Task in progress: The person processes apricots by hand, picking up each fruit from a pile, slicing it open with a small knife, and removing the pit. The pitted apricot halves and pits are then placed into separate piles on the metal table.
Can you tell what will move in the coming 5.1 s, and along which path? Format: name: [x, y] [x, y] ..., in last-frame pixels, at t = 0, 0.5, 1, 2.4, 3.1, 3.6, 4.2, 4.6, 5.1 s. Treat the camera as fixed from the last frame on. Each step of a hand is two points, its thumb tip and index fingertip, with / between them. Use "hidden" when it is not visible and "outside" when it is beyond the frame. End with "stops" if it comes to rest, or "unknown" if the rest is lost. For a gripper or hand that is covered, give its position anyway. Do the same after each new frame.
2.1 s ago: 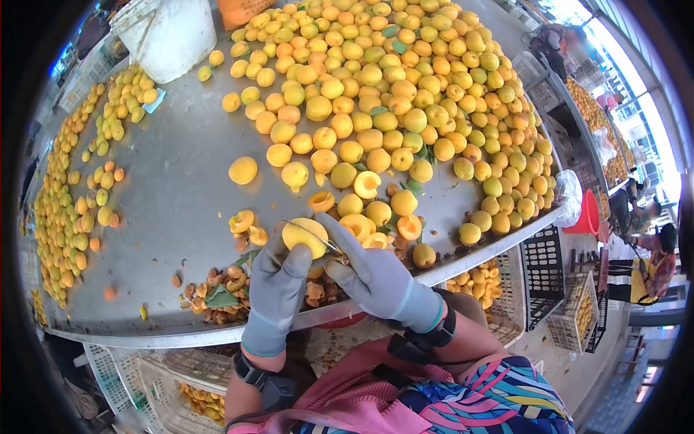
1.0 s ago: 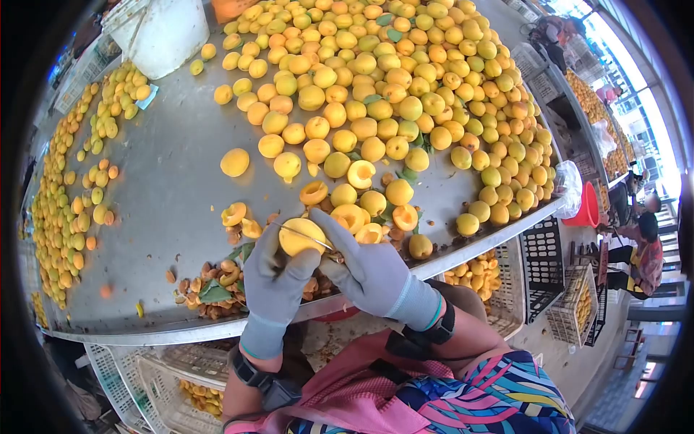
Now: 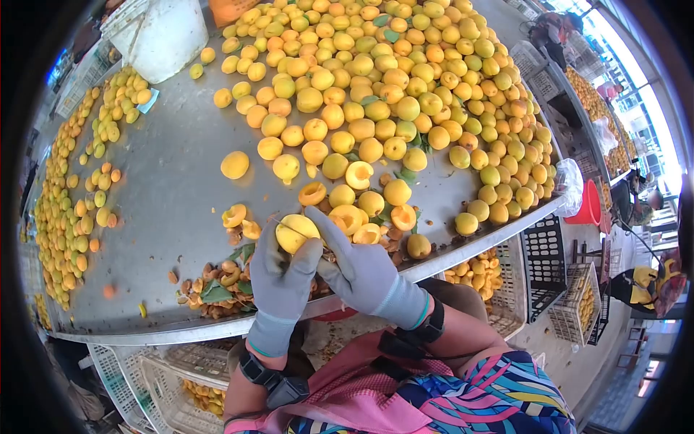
red-handled curved knife: [321, 245] [313, 259] [326, 284] [314, 251] [317, 251] [291, 252] hidden hidden hidden
yellow apricot: [297, 233] [304, 254] [324, 278] [295, 241] [296, 241] [267, 243] [269, 251] [280, 244] [274, 240]
left hand: [316, 242]/[293, 214] [328, 260]/[313, 240] [345, 288]/[332, 257] [299, 251]/[290, 220] [307, 254]/[290, 225] [282, 242]/[264, 226] [301, 251]/[284, 222] [313, 246]/[297, 217] [315, 245]/[298, 217]
right hand: [318, 270]/[322, 205] [317, 286]/[300, 219] [340, 308]/[304, 254] [315, 273]/[312, 213] [318, 273]/[315, 212] [321, 288]/[303, 217] [321, 300]/[302, 254] [328, 294]/[303, 248] [319, 278]/[307, 217]

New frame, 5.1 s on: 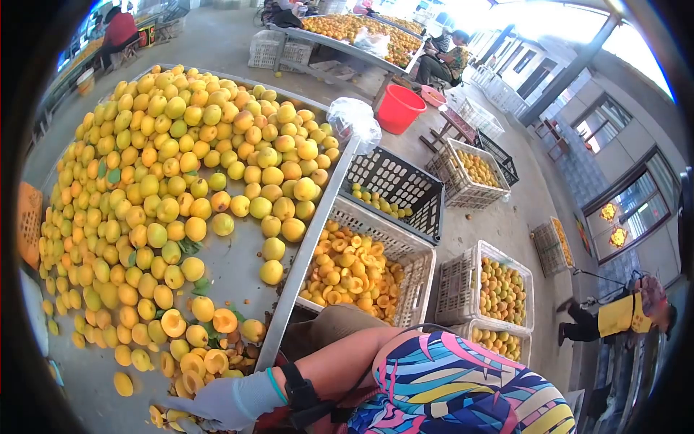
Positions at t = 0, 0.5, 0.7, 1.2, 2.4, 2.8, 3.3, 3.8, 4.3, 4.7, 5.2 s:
red-handled curved knife: hidden hidden hidden hidden hidden [195, 392] [173, 408] [171, 387] [185, 410] [197, 423] outside
yellow apricot: [179, 417] [183, 414] [190, 416] [204, 421] [177, 403] [176, 416] [167, 427] [171, 424] [188, 416] [194, 433] [211, 433]
left hand: [200, 396]/[174, 389] [199, 392]/[173, 384] [199, 392]/[172, 384] [208, 414]/[189, 402] [187, 412]/[174, 394] [191, 423]/[164, 408] outside/[165, 416] [178, 428]/[170, 417] [196, 420]/[188, 411] [204, 433]/[184, 419] [228, 430]/[203, 418]
right hand: [212, 424]/[167, 395] [219, 421]/[170, 398] [232, 430]/[183, 407] [235, 426]/[186, 411] [193, 423]/[154, 395] [199, 406]/[172, 381] [191, 424]/[162, 399] [204, 410]/[181, 385] [220, 427]/[174, 412] outside/[182, 430] outside

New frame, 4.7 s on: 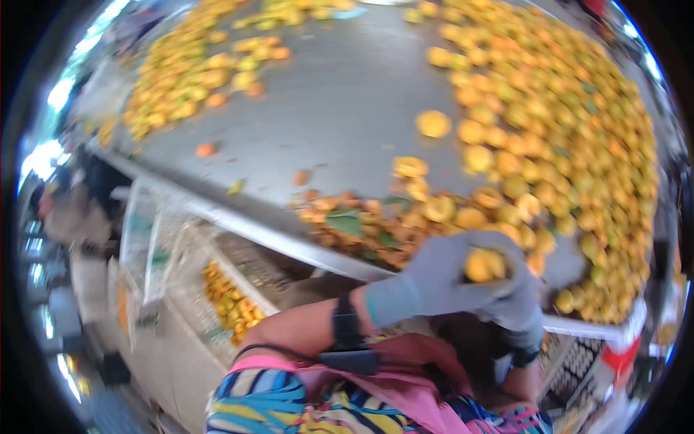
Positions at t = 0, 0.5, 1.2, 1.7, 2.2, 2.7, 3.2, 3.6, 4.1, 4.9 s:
red-handled curved knife: [493, 268] [493, 300] [512, 264] [509, 258] [505, 254] [506, 248] [504, 246] stops
yellow apricot: [485, 265] [489, 289] [503, 247] [497, 242] [498, 238] [495, 234] [495, 227] [493, 225] [487, 224] [497, 225]
left hand: [505, 289]/[506, 257] [492, 307]/[513, 284] [511, 270]/[504, 231] [505, 261]/[498, 220] [510, 262]/[503, 214] [502, 254]/[497, 213] [500, 244]/[493, 211] [500, 245]/[491, 206] [494, 242]/[485, 214] [505, 246]/[498, 209]
right hand: [470, 300]/[475, 241] [485, 316]/[494, 263] [500, 292]/[527, 232] [499, 282]/[530, 224] [493, 278]/[520, 219] [494, 270]/[522, 217] [492, 265]/[516, 213] [493, 264]/[515, 212] [487, 263]/[511, 213] [490, 260]/[519, 211]

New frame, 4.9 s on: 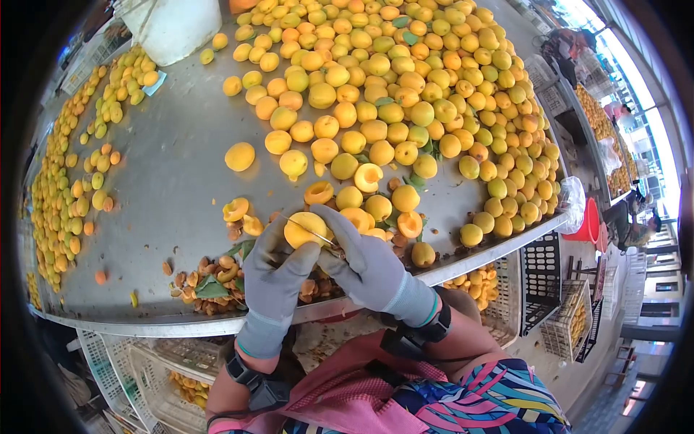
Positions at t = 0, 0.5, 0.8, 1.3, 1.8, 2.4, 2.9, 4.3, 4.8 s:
red-handled curved knife: [326, 241] [329, 243] [322, 247] [317, 267] [303, 279] [318, 266] [315, 262] [290, 274] [282, 293]
yellow apricot: [306, 230] [311, 233] [310, 240] [310, 264] [305, 278] [312, 257] [296, 250] [292, 276] [298, 299]
left hand: [318, 247]/[306, 211] [326, 252]/[301, 215] [330, 254]/[303, 219] [338, 273]/[315, 244] [328, 286]/[317, 258] [332, 273]/[318, 238] [314, 268]/[283, 222] [317, 285]/[309, 265] [308, 310]/[305, 281]
right hand: [325, 262]/[328, 200] [328, 266]/[326, 205] [330, 272]/[328, 215] [319, 294]/[296, 228] [315, 310]/[289, 243] [323, 299]/[298, 226] [317, 286]/[307, 215] [299, 310]/[272, 244] [302, 318]/[269, 275]

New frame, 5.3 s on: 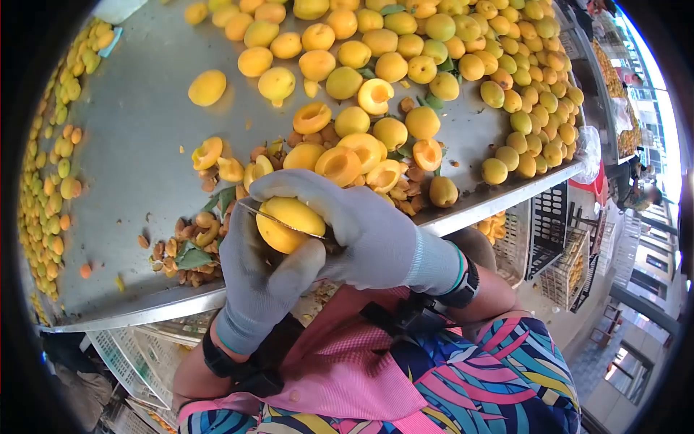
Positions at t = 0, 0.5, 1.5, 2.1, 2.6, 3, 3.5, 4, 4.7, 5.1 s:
red-handled curved knife: [304, 231] [346, 233] [345, 224] [412, 191] [386, 192] [386, 188] [361, 177] [352, 188] [393, 154] [419, 171]
yellow apricot: [290, 224] [321, 221] [335, 207] [315, 195] [349, 217] [338, 197] [319, 184] [304, 163] [298, 178] [345, 217]
left hand: [314, 244]/[287, 196] [322, 238]/[302, 194] [340, 220]/[336, 186] [334, 207]/[322, 157] [373, 239]/[346, 172] [347, 223]/[333, 160] [305, 197]/[310, 153] [287, 178]/[284, 146] [300, 184]/[301, 158] [347, 220]/[347, 180]
right hand: [298, 273]/[265, 191] [346, 270]/[328, 202] [349, 245]/[340, 184] [386, 179]/[368, 132] [361, 195]/[348, 140] [358, 195]/[343, 133] [328, 181]/[321, 131] [321, 200]/[310, 124] [372, 161]/[383, 107] [389, 150]/[396, 95]

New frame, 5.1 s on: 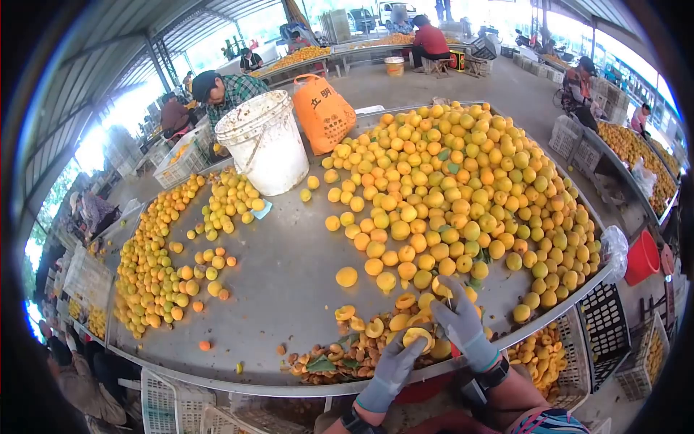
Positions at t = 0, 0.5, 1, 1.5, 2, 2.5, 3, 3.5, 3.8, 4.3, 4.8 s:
red-handled curved knife: [450, 315] [470, 306] [452, 298] [480, 275] [496, 288] [486, 309] [461, 300] [465, 290] [472, 280] [461, 293] [460, 330]
yellow apricot: [418, 339] [444, 360] [448, 355] [429, 334] [425, 331] [421, 334] [419, 337] [419, 339] [423, 337] [422, 345] [415, 354]
left hand: [418, 337]/[420, 324] [450, 365]/[456, 347] [453, 361]/[459, 344] [434, 339]/[435, 323] [444, 337]/[437, 324] [445, 338]/[432, 324] [446, 338]/[431, 327] [444, 346]/[441, 332] [432, 333]/[440, 324] [428, 334]/[425, 320] [435, 360]/[431, 322]
right hand: [434, 306]/[439, 283] [469, 282]/[465, 263] [443, 306]/[432, 289] [462, 285]/[456, 280] [474, 287]/[468, 289] [458, 299]/[449, 320] [435, 312]/[431, 308] [446, 309]/[430, 293] [451, 290]/[445, 300] [436, 292]/[437, 313] [423, 342]/[423, 325]

